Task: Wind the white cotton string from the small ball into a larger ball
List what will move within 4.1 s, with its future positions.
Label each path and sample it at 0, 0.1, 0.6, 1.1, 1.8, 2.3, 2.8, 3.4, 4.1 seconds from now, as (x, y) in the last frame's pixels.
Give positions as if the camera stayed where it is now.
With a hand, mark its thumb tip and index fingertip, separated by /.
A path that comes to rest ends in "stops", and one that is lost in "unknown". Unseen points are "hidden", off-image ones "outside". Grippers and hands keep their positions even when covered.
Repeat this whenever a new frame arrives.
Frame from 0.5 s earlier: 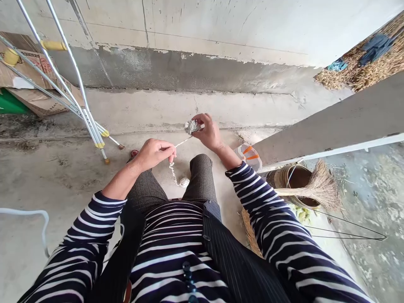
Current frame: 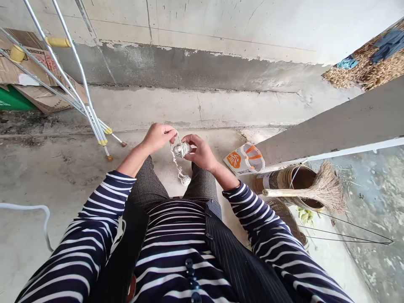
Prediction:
larger ball of white cotton string: (182, 150) (183, 151) (190, 153) (202, 142) (202, 136) (187, 150) (183, 161) (199, 153) (184, 119)
left hand: (176, 133)/(175, 143) (180, 139)/(176, 148) (181, 159)/(178, 167) (182, 164)/(177, 174) (184, 165)/(181, 174) (179, 156)/(173, 166) (180, 146)/(177, 155) (183, 154)/(175, 166) (187, 128)/(185, 127)
right hand: (186, 156)/(181, 143) (184, 158)/(184, 145) (186, 159)/(189, 149) (199, 147)/(202, 139) (201, 144)/(202, 130) (192, 151)/(182, 147) (187, 168)/(179, 148) (199, 157)/(195, 150) (181, 127)/(183, 113)

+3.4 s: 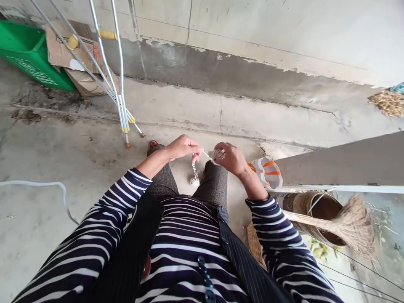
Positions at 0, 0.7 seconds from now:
larger ball of white cotton string: (218, 155) (216, 117)
left hand: (205, 152)/(195, 162) (214, 127)/(212, 126)
right hand: (218, 159)/(214, 151) (212, 124)/(215, 111)

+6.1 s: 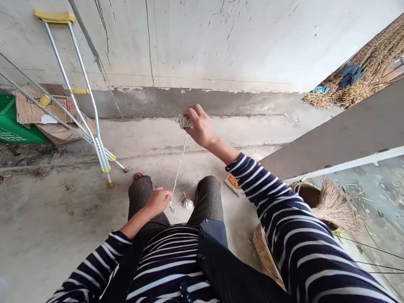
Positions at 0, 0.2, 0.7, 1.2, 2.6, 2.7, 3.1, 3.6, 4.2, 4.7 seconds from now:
larger ball of white cotton string: (186, 121) (198, 129) (180, 176) (183, 153) (179, 175) (179, 175) (179, 177) (189, 152) (187, 122) (182, 133)
left hand: (171, 196)/(171, 204) (165, 187)/(166, 197) (153, 144)/(156, 150) (173, 168)/(173, 177) (171, 169)/(176, 169) (172, 169)/(177, 170) (173, 161)/(175, 168) (182, 161)/(181, 169) (174, 176)/(175, 181) (172, 161)/(172, 150)
right hand: (185, 121)/(181, 114) (199, 129)/(194, 129) (180, 188)/(178, 167) (186, 155)/(180, 148) (181, 174)/(179, 167) (180, 175)/(179, 167) (181, 182)/(175, 170) (191, 152)/(187, 144) (189, 119)/(186, 114) (182, 133)/(179, 127)

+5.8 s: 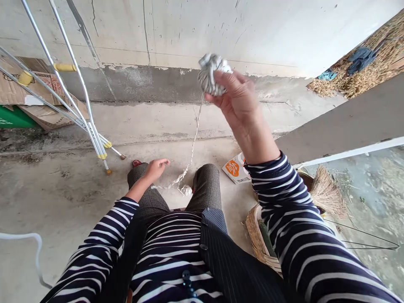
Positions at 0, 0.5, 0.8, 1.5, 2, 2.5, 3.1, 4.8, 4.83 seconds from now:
larger ball of white cotton string: (214, 75) (189, 111) (203, 100) (190, 118) (185, 152) (183, 153) (196, 127) (292, 27) (285, 31)
left hand: (166, 164)/(171, 165) (189, 134)/(188, 141) (178, 163)/(178, 170) (189, 154)/(188, 163) (177, 150)/(175, 156) (181, 153)/(179, 158) (183, 166)/(183, 171) (173, 174)/(172, 171) (173, 174)/(172, 172)
right hand: (214, 73)/(213, 73) (188, 108)/(187, 105) (203, 96)/(202, 95) (184, 123)/(188, 114) (187, 158)/(178, 148) (187, 162)/(184, 143) (196, 133)/(196, 122) (290, 41)/outside (279, 49)/(291, 9)

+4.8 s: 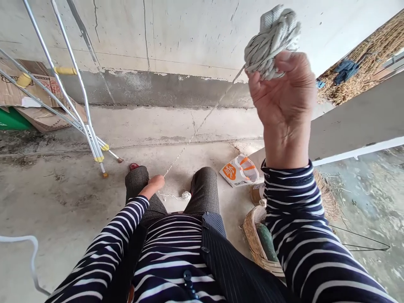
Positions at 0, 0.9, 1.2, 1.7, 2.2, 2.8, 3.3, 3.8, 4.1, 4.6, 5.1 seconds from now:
larger ball of white cotton string: (271, 44) (196, 109) (211, 94) (225, 73) (200, 95) (183, 119) (187, 121) (177, 124) (182, 123) (186, 127) (180, 150)
left hand: (171, 177)/(170, 174) (187, 144)/(187, 154) (179, 162)/(182, 170) (174, 173)/(176, 178) (162, 177)/(165, 173) (181, 146)/(184, 155) (176, 169)/(178, 180) (180, 140)/(177, 129) (184, 144)/(181, 153) (177, 164)/(175, 169) (171, 154)/(168, 165)
right hand: (267, 59)/(276, 26) (195, 115)/(196, 107) (211, 95)/(213, 91) (228, 78)/(225, 61) (199, 101)/(201, 90) (182, 125)/(182, 115) (184, 128)/(188, 115) (175, 132)/(176, 120) (178, 132)/(182, 119) (186, 134)/(183, 122) (186, 155)/(175, 146)

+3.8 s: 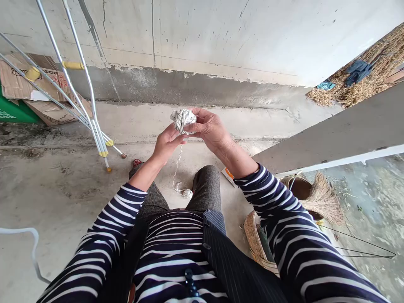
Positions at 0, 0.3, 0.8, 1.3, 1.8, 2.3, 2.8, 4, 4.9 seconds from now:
larger ball of white cotton string: (184, 120) (189, 120) (191, 125) (185, 147) (180, 161) (197, 146) (213, 126) (195, 128) (211, 122)
left hand: (185, 136)/(183, 126) (190, 141)/(186, 150) (181, 160)/(180, 166) (176, 151)/(173, 161) (179, 150)/(178, 156) (185, 162)/(182, 172) (175, 170)/(171, 178) (195, 141)/(194, 137) (175, 167)/(173, 174)
right hand: (182, 127)/(183, 116) (185, 128)/(189, 116) (192, 131)/(188, 119) (190, 152)/(180, 143) (182, 171)/(180, 151) (194, 154)/(196, 142) (210, 133)/(213, 122) (193, 135)/(195, 123) (212, 127)/(214, 122)

